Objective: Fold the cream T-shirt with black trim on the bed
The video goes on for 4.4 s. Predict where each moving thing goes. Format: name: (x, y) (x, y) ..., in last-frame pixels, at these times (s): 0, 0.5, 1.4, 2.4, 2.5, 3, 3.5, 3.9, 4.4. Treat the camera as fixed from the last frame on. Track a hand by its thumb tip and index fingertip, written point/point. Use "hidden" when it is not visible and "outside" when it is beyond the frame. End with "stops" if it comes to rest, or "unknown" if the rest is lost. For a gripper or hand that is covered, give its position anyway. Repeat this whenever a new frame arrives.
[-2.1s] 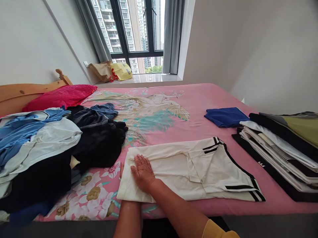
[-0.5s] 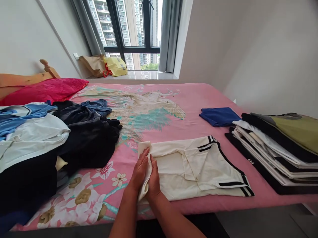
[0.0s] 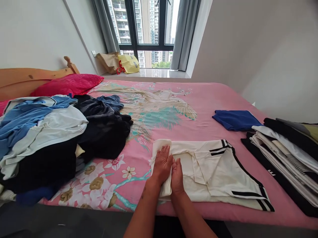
cream T-shirt with black trim: (206, 172) (203, 175) (204, 179) (208, 182) (208, 183) (209, 183) (203, 191) (203, 191) (208, 179)
left hand: (171, 156)/(171, 146) (178, 170)/(174, 154) (147, 190)/(148, 190) (153, 198)/(155, 214) (153, 200)/(155, 216) outside outside (142, 236)/(146, 225) (157, 195)/(155, 198)
right hand: (178, 158)/(167, 151) (158, 160)/(154, 152) (153, 170)/(148, 162) (164, 184)/(159, 179) (165, 184)/(159, 181) (161, 184)/(160, 183) outside (161, 187)/(154, 182) (150, 166)/(154, 153)

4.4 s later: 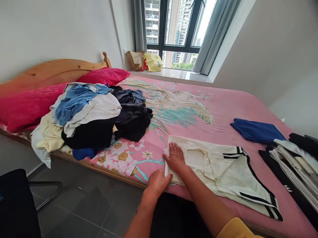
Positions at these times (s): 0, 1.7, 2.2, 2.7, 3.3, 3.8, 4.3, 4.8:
cream T-shirt with black trim: (219, 171) (245, 169) (250, 170) (247, 170) (260, 166) (238, 170) (238, 170) (234, 168)
left hand: (170, 174)/(168, 177) (250, 157)/(239, 148) (246, 156)/(242, 147) (248, 158)/(244, 148) (265, 182)/(262, 166) (272, 200)/(263, 177) (262, 196)/(253, 173) (261, 191)/(254, 168)

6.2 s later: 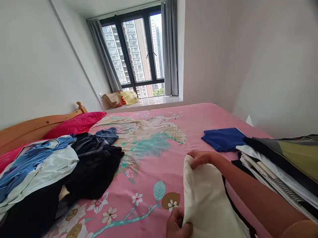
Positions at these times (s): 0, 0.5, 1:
cream T-shirt with black trim: (209, 202) (174, 166) (180, 216)
left hand: (190, 221)/(185, 219) (152, 188)/(159, 184) outside
right hand: (193, 168)/(188, 167) (205, 176)/(201, 176) outside

